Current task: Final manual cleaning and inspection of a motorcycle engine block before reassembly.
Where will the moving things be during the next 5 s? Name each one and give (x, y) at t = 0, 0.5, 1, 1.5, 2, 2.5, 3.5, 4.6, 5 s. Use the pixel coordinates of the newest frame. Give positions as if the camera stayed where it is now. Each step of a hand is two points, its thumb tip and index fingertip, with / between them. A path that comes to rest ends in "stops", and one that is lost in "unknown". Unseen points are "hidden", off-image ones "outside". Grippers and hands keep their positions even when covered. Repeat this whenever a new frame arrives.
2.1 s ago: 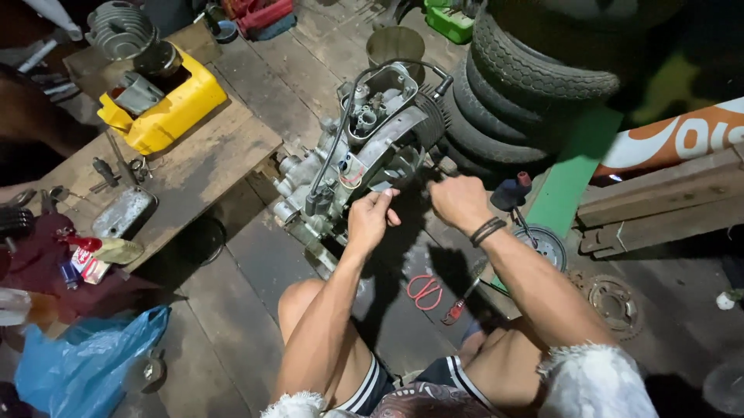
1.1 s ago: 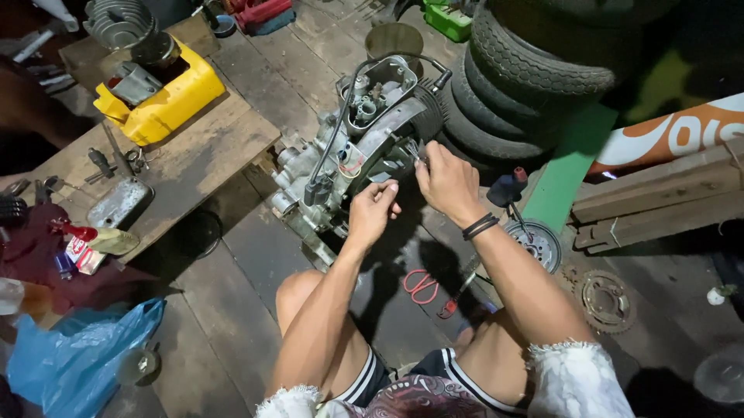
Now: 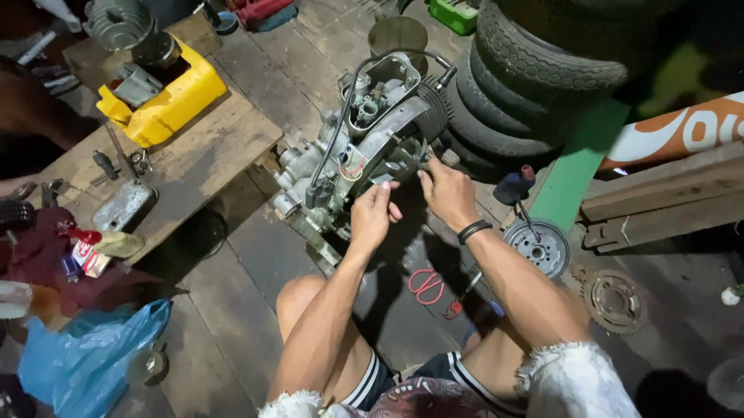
small metal wrench: (421, 163) (426, 166) (424, 165) (424, 163) (428, 164) (442, 161) (432, 163) (426, 173) (426, 156)
right hand: (425, 174)/(432, 177) (419, 173)/(423, 173) (418, 173)/(418, 173) (419, 171)/(419, 171) (424, 172)/(423, 173) (444, 170)/(445, 161) (445, 173)/(449, 175) (439, 183)/(443, 186) (438, 162)/(448, 158)

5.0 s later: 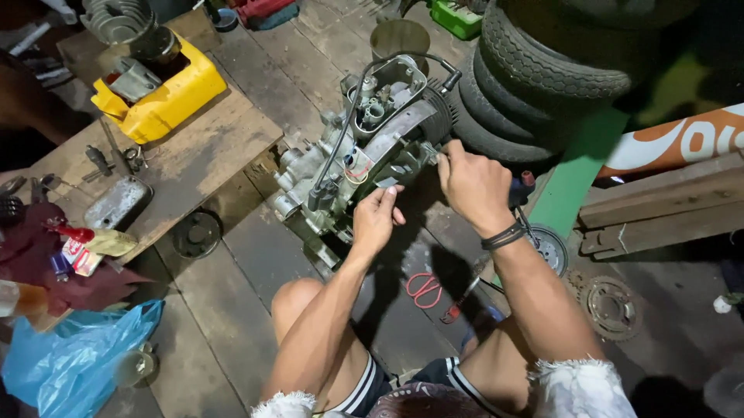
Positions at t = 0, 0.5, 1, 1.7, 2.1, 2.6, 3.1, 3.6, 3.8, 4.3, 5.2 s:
left hand: (391, 194)/(402, 193) (389, 193)/(400, 193) (397, 197)/(403, 197) (415, 245)/(411, 232) (416, 245)/(413, 229) (417, 250)/(415, 228) stops
right hand: (445, 162)/(455, 157) (442, 177)/(447, 175) (429, 166)/(440, 159) (439, 167)/(449, 165) (430, 163)/(443, 157) (445, 167)/(445, 153) (431, 172)/(437, 171) (429, 174)/(435, 174) (430, 168)/(434, 170) (430, 169)/(436, 169) (430, 177)/(436, 177)

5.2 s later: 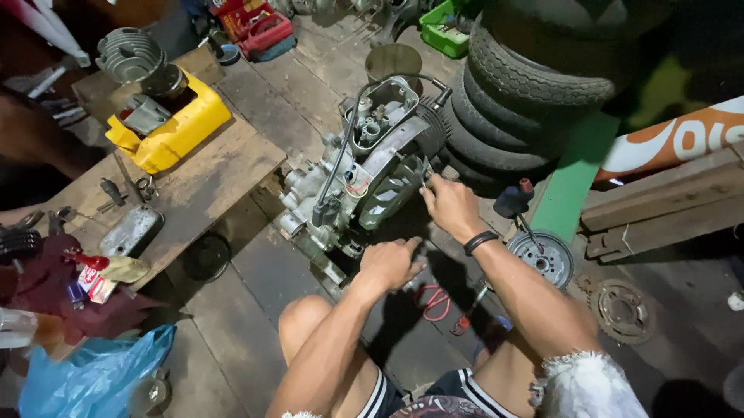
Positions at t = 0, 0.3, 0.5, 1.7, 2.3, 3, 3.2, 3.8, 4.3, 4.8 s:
small metal wrench: (425, 175) (426, 176) (424, 173) (435, 167) (441, 171) (459, 172) (465, 168) (444, 156) (421, 173) (419, 172)
left hand: (417, 266)/(415, 241) (415, 266)/(414, 242) (418, 265)/(416, 240) (411, 267)/(412, 242) (416, 241)/(420, 227) (384, 200)/(401, 204) (381, 204)/(397, 209) (378, 214)/(387, 223) stops
right hand: (427, 192)/(432, 192) (427, 192)/(433, 191) (427, 192)/(432, 191) (441, 175)/(449, 172) (449, 179)/(454, 176) (473, 176)/(477, 174) (480, 176)/(483, 174) (454, 167)/(456, 159) (428, 181)/(438, 177) (425, 181)/(434, 182)

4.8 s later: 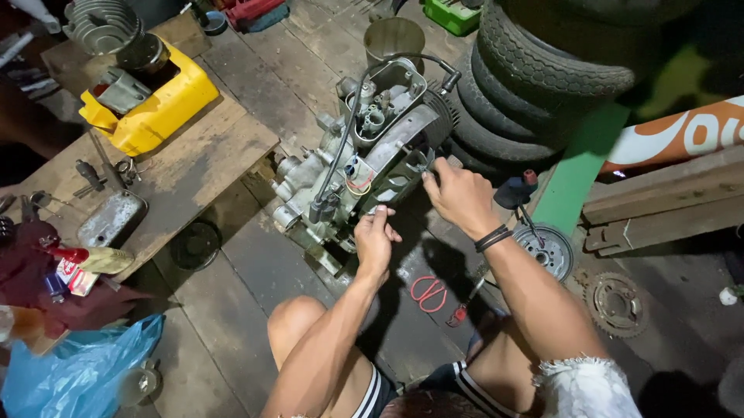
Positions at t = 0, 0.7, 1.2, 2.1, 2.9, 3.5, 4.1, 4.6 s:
right hand: (431, 175)/(441, 176) (429, 176)/(438, 181) (431, 183)/(432, 176) (438, 182)/(444, 171) (432, 176)/(440, 170) (435, 165)/(445, 166) (437, 165)/(448, 171) (442, 163)/(446, 169)

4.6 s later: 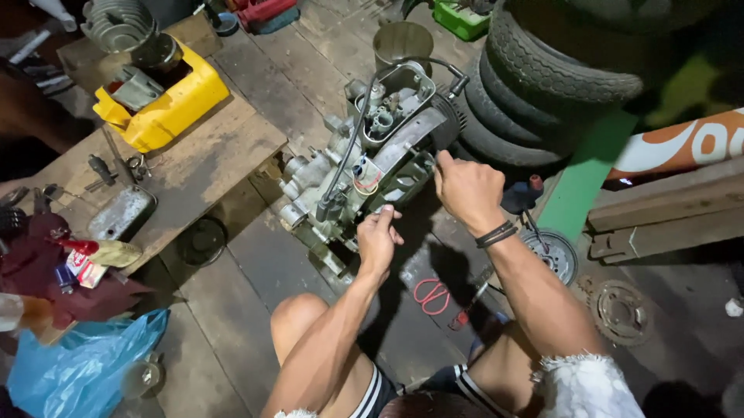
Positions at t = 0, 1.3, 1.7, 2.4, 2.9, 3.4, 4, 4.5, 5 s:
left hand: (388, 209)/(398, 218) (398, 205)/(408, 211) stops
right hand: (444, 165)/(449, 171) (448, 171)/(453, 176) (450, 161)/(457, 165) (454, 165)/(460, 165) (451, 161)/(456, 161) (458, 155)/(448, 150) (457, 150)/(453, 149) (459, 168)/(456, 162) (461, 159)/(464, 154)

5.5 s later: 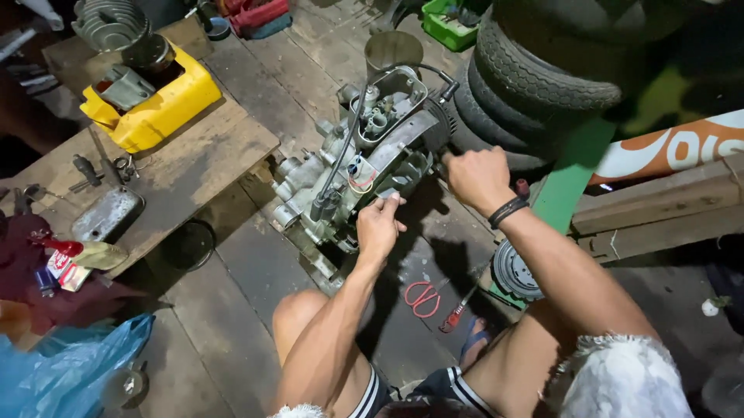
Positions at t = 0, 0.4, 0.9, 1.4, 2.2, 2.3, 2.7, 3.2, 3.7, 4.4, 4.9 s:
left hand: (396, 199)/(404, 204) (397, 199)/(404, 205) (394, 198)/(403, 203) (397, 202)/(403, 204) (419, 225)/(420, 222) (419, 227)/(420, 223) (422, 227)/(422, 224) (421, 227)/(420, 224) stops
right hand: (457, 167)/(456, 168) (446, 171)/(454, 172) (440, 166)/(448, 166) (443, 172)/(449, 172) (435, 180)/(441, 179) (440, 170)/(446, 171) (436, 176)/(441, 179) (437, 176)/(442, 175) (443, 169)/(451, 169) (440, 171)/(444, 177) (439, 170)/(443, 175)

